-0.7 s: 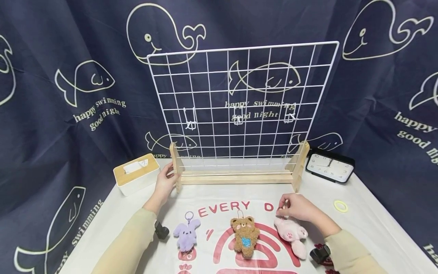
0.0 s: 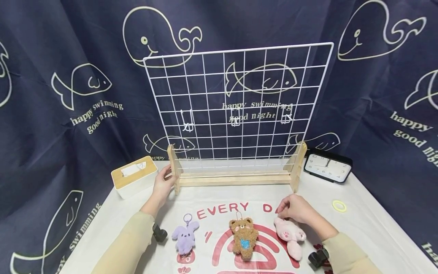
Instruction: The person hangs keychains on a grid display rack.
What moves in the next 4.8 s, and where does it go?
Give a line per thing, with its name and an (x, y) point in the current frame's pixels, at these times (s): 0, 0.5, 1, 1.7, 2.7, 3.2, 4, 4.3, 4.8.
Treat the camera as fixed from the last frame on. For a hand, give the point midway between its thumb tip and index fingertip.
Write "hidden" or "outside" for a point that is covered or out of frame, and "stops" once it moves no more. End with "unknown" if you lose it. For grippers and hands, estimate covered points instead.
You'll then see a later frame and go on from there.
pink plush keychain: (289, 233) (289, 232) (287, 228) (283, 212) (279, 183) (282, 173) (286, 152) (287, 145) (288, 142)
right hand: (284, 216) (284, 211) (286, 205) (290, 190) (292, 168) (295, 156) (298, 132) (301, 124) (302, 119)

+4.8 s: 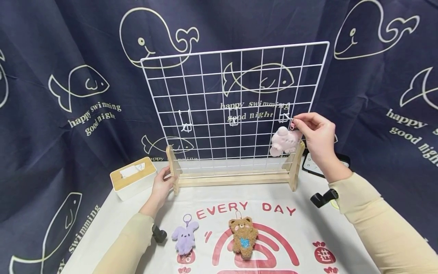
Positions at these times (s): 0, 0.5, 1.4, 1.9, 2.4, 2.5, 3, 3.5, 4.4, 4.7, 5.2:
right hand: (299, 118) (297, 117) (295, 118) (294, 116) (293, 115) (293, 115) (300, 115) (305, 125) (267, 173) (261, 183) (253, 197)

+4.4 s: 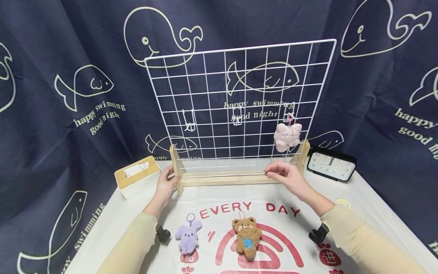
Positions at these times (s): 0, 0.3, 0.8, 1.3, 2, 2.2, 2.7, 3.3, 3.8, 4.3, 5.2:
brown bear keychain: (247, 237) (247, 237) (247, 237) (247, 237) (247, 237) (247, 237) (247, 236) (247, 237) (247, 237) (248, 229) (248, 210)
right hand: (271, 173) (265, 183) (256, 197) (249, 208) (245, 212) (245, 212) (245, 211) (247, 208) (245, 204) (246, 195) (247, 180)

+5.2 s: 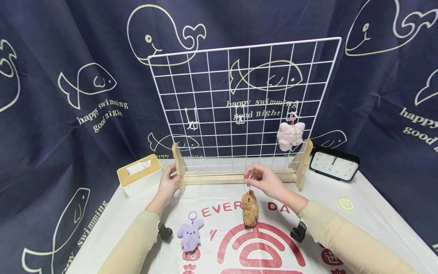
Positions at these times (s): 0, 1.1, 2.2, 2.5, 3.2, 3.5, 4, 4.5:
brown bear keychain: (250, 209) (243, 187) (244, 172) (242, 165) (245, 154) (243, 151) (242, 147) (242, 145)
right hand: (249, 179) (247, 165) (250, 145) (247, 141) (250, 127) (248, 122) (247, 119) (247, 118)

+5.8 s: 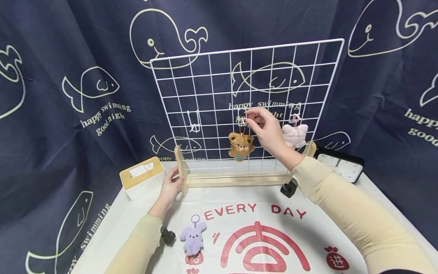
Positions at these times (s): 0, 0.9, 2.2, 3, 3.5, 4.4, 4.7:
right hand: (251, 116) (251, 140) (216, 194) (199, 215) (196, 221) stops

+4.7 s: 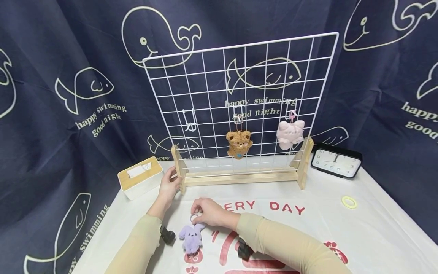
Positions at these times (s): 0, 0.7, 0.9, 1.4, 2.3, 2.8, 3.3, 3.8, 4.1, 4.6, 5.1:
purple bunny keychain: (192, 238) (191, 238) (191, 238) (192, 237) (198, 222) (200, 211) (201, 199) (199, 188) (198, 185) (196, 178) (195, 172)
right hand: (196, 221) (195, 218) (195, 217) (196, 213) (201, 202) (203, 194) (203, 185) (201, 173) (199, 168) (197, 158) (195, 154)

